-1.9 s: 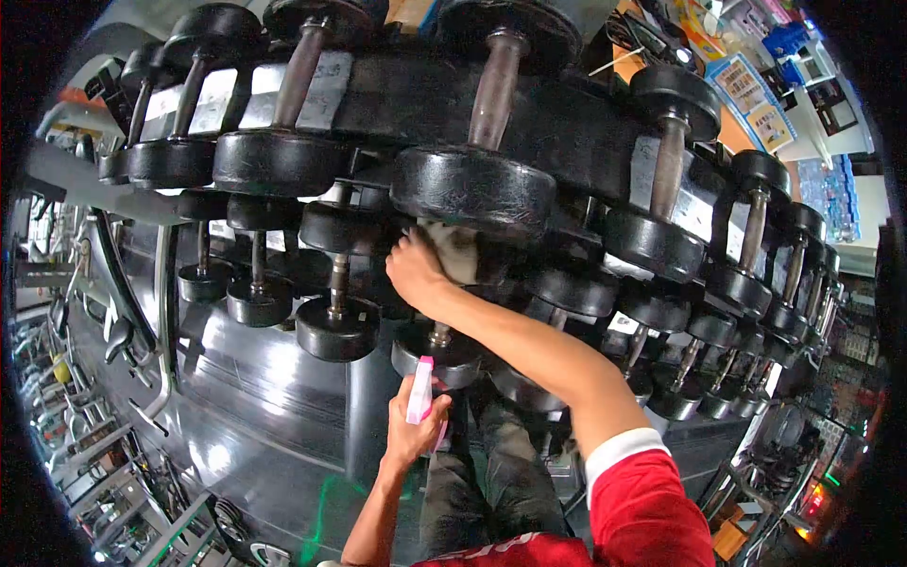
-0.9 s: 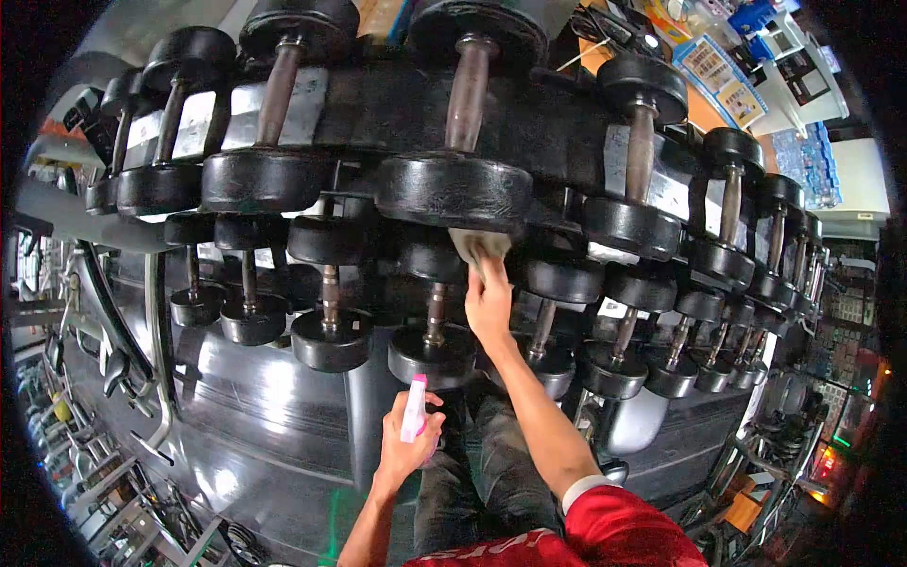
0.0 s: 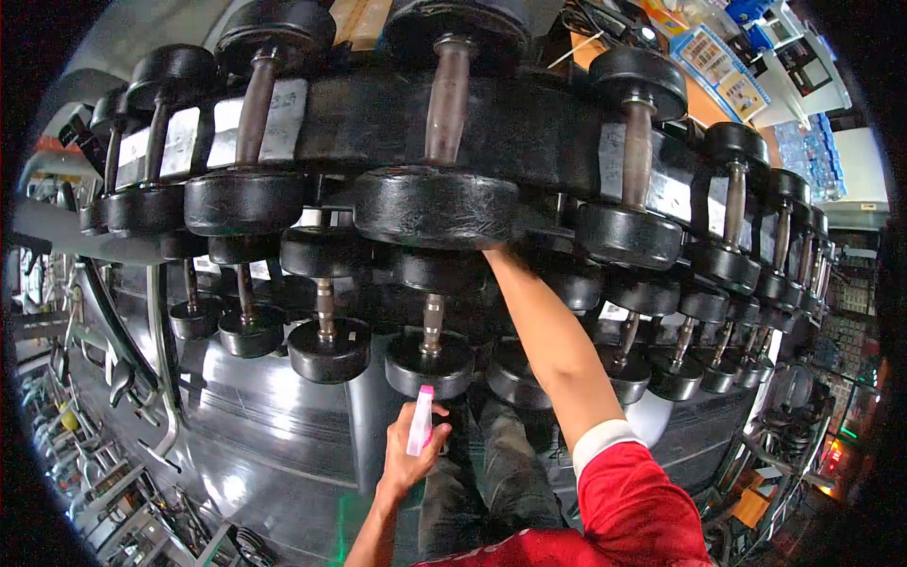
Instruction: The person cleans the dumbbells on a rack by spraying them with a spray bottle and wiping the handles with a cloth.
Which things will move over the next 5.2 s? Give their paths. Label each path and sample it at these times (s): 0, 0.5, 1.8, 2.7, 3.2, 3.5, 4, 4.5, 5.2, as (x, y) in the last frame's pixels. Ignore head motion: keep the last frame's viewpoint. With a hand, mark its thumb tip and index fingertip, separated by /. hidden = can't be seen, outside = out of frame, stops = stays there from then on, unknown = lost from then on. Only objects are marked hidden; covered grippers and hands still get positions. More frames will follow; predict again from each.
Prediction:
spray bottle with pink and white nozzle: (421, 424) (429, 433) (398, 465) (402, 447) (424, 426) (426, 434) (421, 443) (413, 450) (397, 453)
olive-beige cleaning cloth: (471, 272) (441, 269) (381, 289) (532, 312) (540, 348) (471, 303) (425, 334) (429, 309) (394, 347)
left hand: (449, 424)/(439, 411) (449, 436)/(438, 418) (423, 465)/(412, 450) (426, 451)/(414, 436) (445, 422)/(433, 417) (447, 431)/(435, 426) (443, 440)/(432, 438) (433, 447)/(422, 443) (418, 451)/(406, 447)
right hand: (454, 217)/(458, 204) (471, 284)/(458, 273) (405, 268)/(393, 264) (569, 323)/(551, 298) (556, 357)/(556, 332) (450, 331)/(459, 309) (444, 360)/(427, 348) (412, 334)/(399, 322) (379, 348)/(380, 332)

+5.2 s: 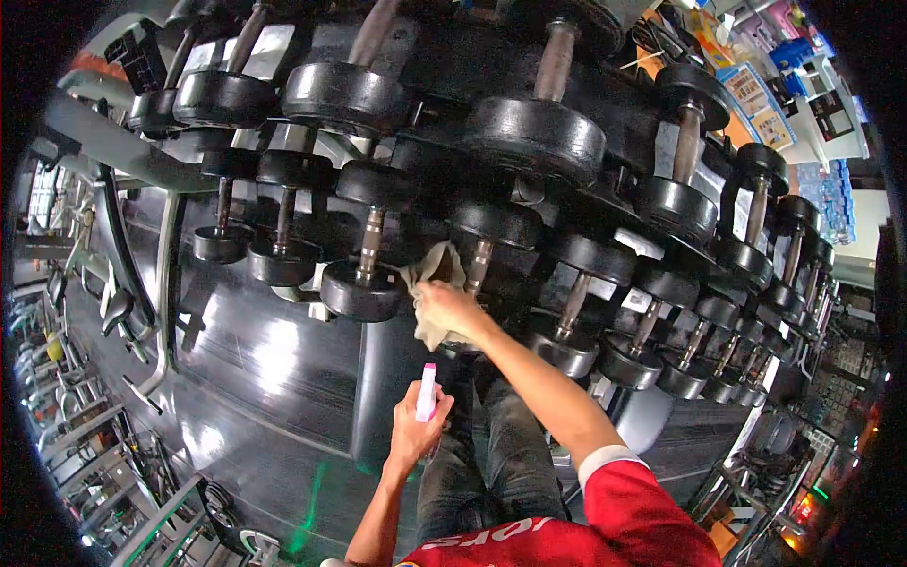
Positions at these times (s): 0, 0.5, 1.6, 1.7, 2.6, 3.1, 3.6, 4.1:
spray bottle with pink and white nozzle: (427, 397) (424, 397) (438, 391) (437, 394) (432, 407) (427, 424) (447, 453) (418, 456)
olive-beige cleaning cloth: (435, 293) (441, 277) (503, 294) (500, 291) (473, 310) (528, 330) (454, 328) (421, 292)
left hand: (449, 397)/(436, 392) (446, 397)/(434, 390) (462, 393)/(450, 388) (461, 396)/(449, 390) (456, 406)/(449, 402) (450, 425)/(442, 418) (463, 454)/(456, 446) (438, 456)/(430, 448)
right hand: (421, 291)/(423, 277) (432, 293)/(433, 288) (490, 304)/(489, 304) (490, 316)/(494, 317) (480, 323)/(479, 304) (549, 325)/(544, 315) (442, 349)/(435, 342) (438, 302)/(426, 290)

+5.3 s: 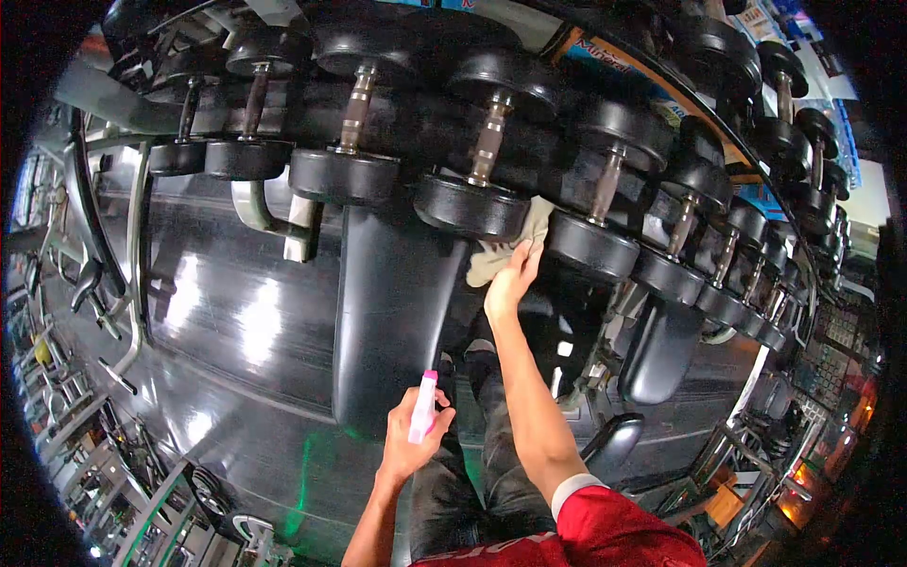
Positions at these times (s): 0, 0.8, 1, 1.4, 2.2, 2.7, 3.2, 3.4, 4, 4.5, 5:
spray bottle with pink and white nozzle: (424, 408) (416, 416) (405, 413) (400, 409) (406, 417) (412, 421) (412, 437) (425, 459) outside outside outside
olive-beige cleaning cloth: (510, 244) (431, 195) (515, 195) (463, 252) (429, 228) (452, 269) (420, 234) (463, 252) (626, 467) (704, 522) (735, 496)
left hand: (450, 414)/(440, 401) (442, 418)/(431, 406) (427, 414)/(418, 405) (426, 411)/(415, 400) (430, 420)/(421, 407) (434, 420)/(424, 405) (437, 438)/(425, 424) (451, 460)/(442, 447) outside outside outside
right hand: (525, 240)/(532, 226) (423, 229)/(410, 219) (516, 242)/(519, 220) (501, 242)/(486, 228) (476, 217)/(464, 204) (492, 253)/(471, 240) (459, 240)/(444, 221) (504, 256)/(492, 234) (657, 455)/(639, 446) (729, 511)/(721, 504) (763, 485)/(753, 471)

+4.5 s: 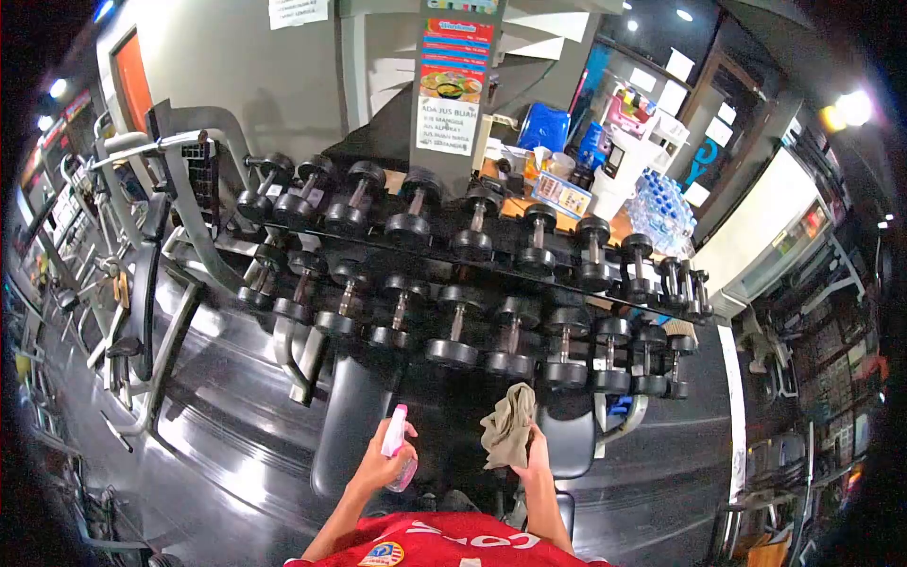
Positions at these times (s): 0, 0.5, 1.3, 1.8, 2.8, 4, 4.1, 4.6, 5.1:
spray bottle with pink and white nozzle: (398, 447) (406, 389) (445, 230) (467, 197) (470, 224) stops
olive-beige cleaning cloth: (509, 427) (514, 400) (522, 271) (525, 235) (479, 199) (505, 200) (505, 187) (484, 178) (474, 181)
left hand: (411, 448)/(405, 428) (422, 395)/(424, 379) (462, 223)/(459, 219) (481, 190)/(476, 192) (479, 224)/(471, 227) stops
right hand: (527, 418)/(508, 409) (535, 391)/(517, 384) (541, 267)/(531, 267) (539, 229)/(533, 235) (457, 202)/(453, 201) (513, 197)/(515, 195) (508, 183)/(510, 184) (486, 167)/(483, 171) (482, 185)/(475, 183)

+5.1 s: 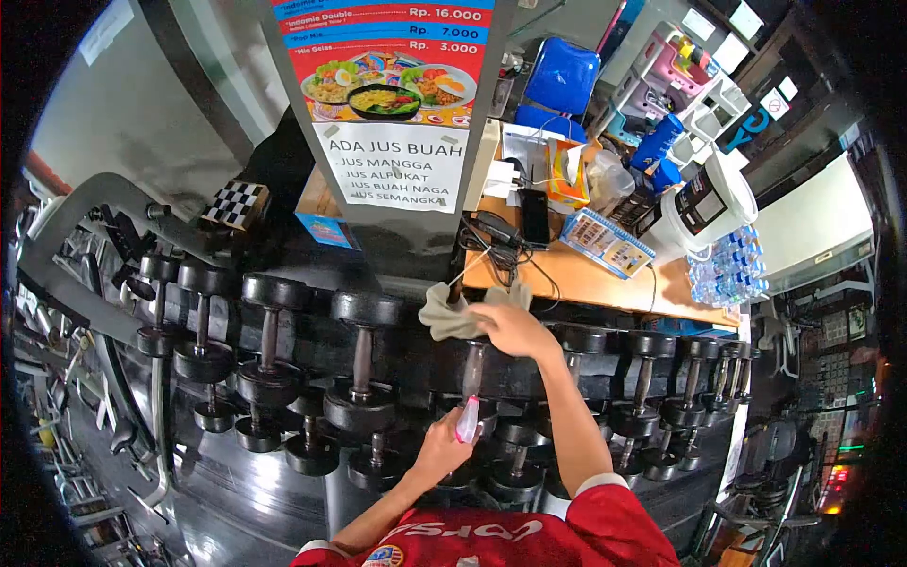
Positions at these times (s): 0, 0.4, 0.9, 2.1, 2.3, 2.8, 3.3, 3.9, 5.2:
spray bottle with pink and white nozzle: (465, 428) (462, 433) (457, 433) (446, 443) (445, 449) (443, 461) (433, 467) (435, 466) (443, 476)
olive-beige cleaning cloth: (465, 312) (503, 394) (486, 352) (556, 395) (552, 414) (483, 359) (490, 384) (491, 408) (425, 394)
left hand: (478, 427)/(468, 417) (477, 431)/(468, 420) (475, 437)/(464, 417) (466, 443)/(459, 432) (465, 445)/(458, 439) (464, 456)/(457, 448) (455, 460)/(446, 453) (456, 456)/(451, 448) (435, 438)/(434, 429)
right hand: (480, 325)/(466, 313) (514, 391)/(508, 383) (513, 335)/(510, 329) (575, 402)/(569, 382) (582, 423)/(579, 398) (463, 385)/(456, 366) (508, 372)/(502, 356) (504, 394)/(494, 384) (435, 409)/(442, 398)

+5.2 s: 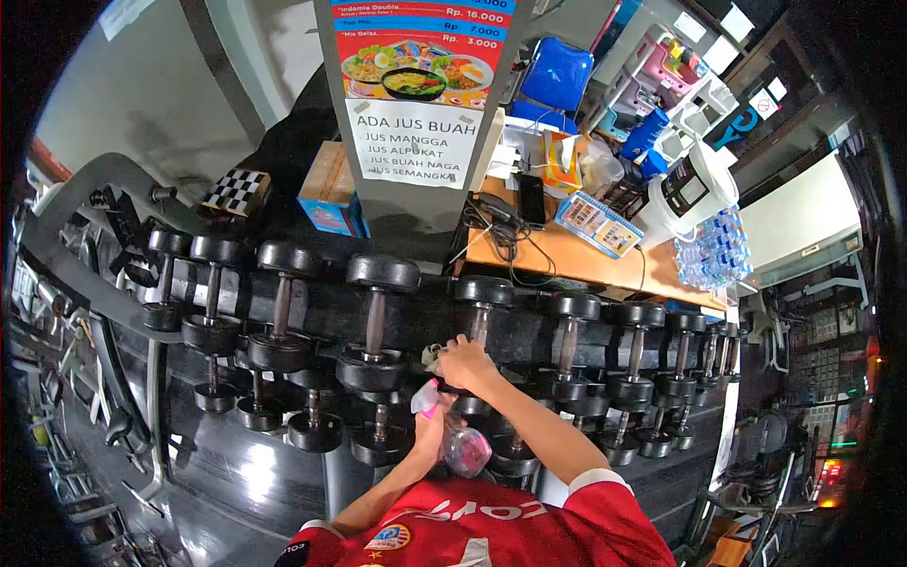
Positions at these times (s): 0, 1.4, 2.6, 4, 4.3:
spray bottle with pink and white nozzle: (453, 435) (451, 429) (406, 461) (404, 468) (418, 472)
olive-beige cleaning cloth: (434, 357) (440, 354) (454, 379) (489, 384) (502, 413)
left hand: (445, 397)/(444, 390) (436, 389)/(436, 389) (408, 438)/(397, 415) (415, 450)/(409, 434) (427, 453)/(422, 437)
right hand: (443, 371)/(449, 362) (461, 370)/(450, 357) (449, 408)/(439, 397) (493, 402)/(486, 392) (515, 409)/(520, 400)

